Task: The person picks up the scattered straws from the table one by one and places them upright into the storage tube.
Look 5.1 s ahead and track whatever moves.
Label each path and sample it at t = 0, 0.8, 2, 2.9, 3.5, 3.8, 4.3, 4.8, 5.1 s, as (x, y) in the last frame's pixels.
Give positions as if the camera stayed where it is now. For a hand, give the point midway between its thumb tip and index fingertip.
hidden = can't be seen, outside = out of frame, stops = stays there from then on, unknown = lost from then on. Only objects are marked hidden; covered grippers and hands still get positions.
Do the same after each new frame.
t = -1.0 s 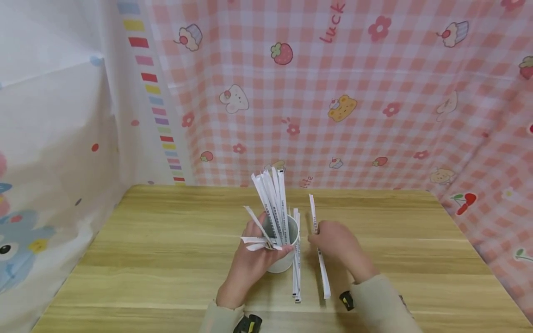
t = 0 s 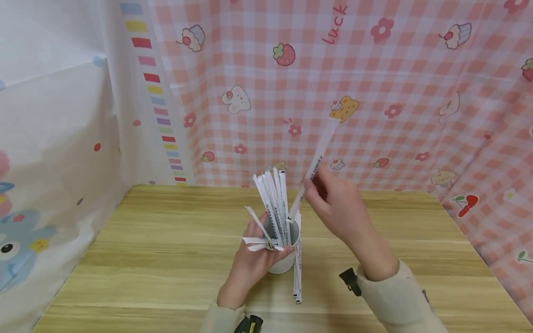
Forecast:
white paper-wrapped straw: (314, 169) (288, 193) (278, 221) hidden hidden hidden hidden hidden hidden
white paper-wrapped straw: (300, 257) (300, 257) (300, 257) (300, 257) (301, 257) (306, 258) (315, 256) (322, 247) (325, 223)
white paper-wrapped straw: (297, 255) (297, 255) (297, 255) (297, 255) (297, 255) (303, 254) (312, 255) stops
right hand: (304, 183) (286, 198) (280, 232) (305, 230) (301, 249) (302, 248) (311, 253) (318, 238) (319, 218)

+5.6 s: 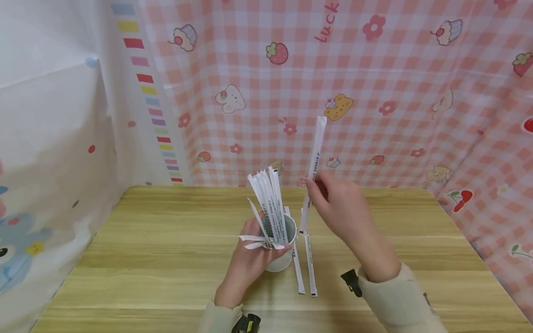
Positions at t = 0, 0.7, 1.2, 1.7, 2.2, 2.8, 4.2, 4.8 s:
white paper-wrapped straw: (312, 174) (291, 204) (289, 215) stops
white paper-wrapped straw: (309, 253) (309, 253) (309, 253) (309, 253) (309, 253) (308, 252) (321, 212) (308, 172)
right hand: (307, 187) (290, 204) (287, 218) (288, 218) (302, 225) (305, 242) (317, 209) (304, 182)

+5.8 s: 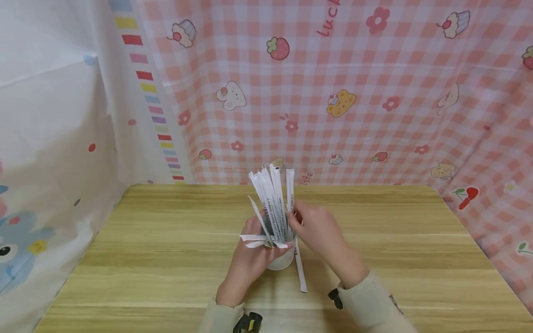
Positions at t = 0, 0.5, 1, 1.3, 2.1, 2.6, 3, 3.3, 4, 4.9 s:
white paper-wrapped straw: (297, 252) (297, 252) (297, 252) (297, 252) (301, 247) (312, 249) (321, 211) (321, 178) (294, 206) (291, 212)
right hand: (288, 214) (293, 213) (305, 219) (300, 237) (300, 240) (311, 240) (319, 214) (317, 196) (296, 209) (298, 221)

